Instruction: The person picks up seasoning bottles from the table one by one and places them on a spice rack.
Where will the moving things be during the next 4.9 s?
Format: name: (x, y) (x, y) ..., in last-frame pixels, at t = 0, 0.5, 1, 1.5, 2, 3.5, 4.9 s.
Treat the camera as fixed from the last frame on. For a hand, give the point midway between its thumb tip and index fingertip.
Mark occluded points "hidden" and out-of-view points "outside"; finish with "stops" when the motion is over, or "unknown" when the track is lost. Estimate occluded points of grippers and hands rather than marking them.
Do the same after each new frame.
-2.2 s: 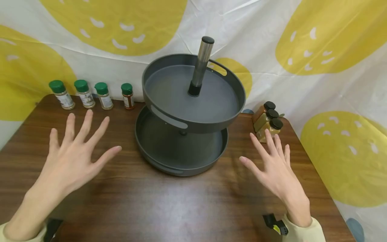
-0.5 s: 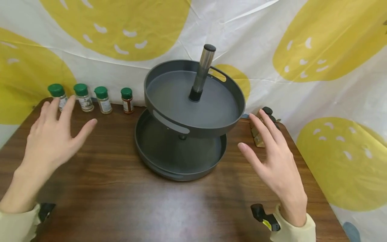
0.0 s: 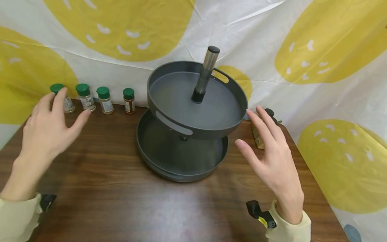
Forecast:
green-capped spice bottle with white label: (64, 99) (64, 99) (64, 99) (64, 99) (64, 99) hidden (102, 74)
left hand: (85, 101) (75, 92) (69, 88) (63, 86) (65, 89) unknown
right hand: (241, 127) (237, 124) (231, 123) (223, 125) (221, 129) stops

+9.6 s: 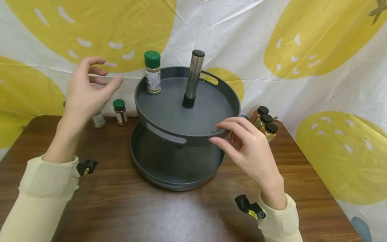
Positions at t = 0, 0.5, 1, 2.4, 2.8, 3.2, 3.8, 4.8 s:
green-capped spice bottle with illustrated label: hidden hidden (77, 113) (77, 113) (77, 113) (76, 114) (75, 113) (64, 103)
left hand: (121, 74) (110, 81) (99, 88) (81, 98) (82, 101) (82, 104) (78, 103) (68, 92)

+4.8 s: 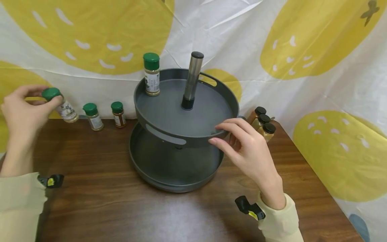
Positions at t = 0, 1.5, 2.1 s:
green-capped spice bottle with illustrated label: (61, 106) (77, 99) hidden
left hand: (65, 95) (80, 85) unknown

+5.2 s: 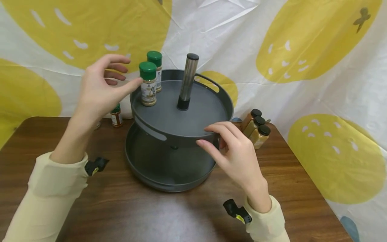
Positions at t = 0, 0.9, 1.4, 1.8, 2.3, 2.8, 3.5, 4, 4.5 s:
green-capped bottle of beige seasoning: (97, 124) (97, 124) (97, 124) (97, 124) (97, 124) (90, 115) (88, 114) (87, 112) hidden
left hand: (141, 74) (112, 86) (101, 94) (97, 98) (96, 103) (98, 107) (94, 105) (90, 101) unknown
right hand: (203, 137) (211, 134) (213, 134) (216, 133) (219, 131) stops

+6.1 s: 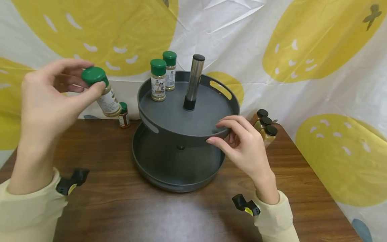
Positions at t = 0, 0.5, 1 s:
green-capped bottle of beige seasoning: (103, 92) (119, 87) (137, 81)

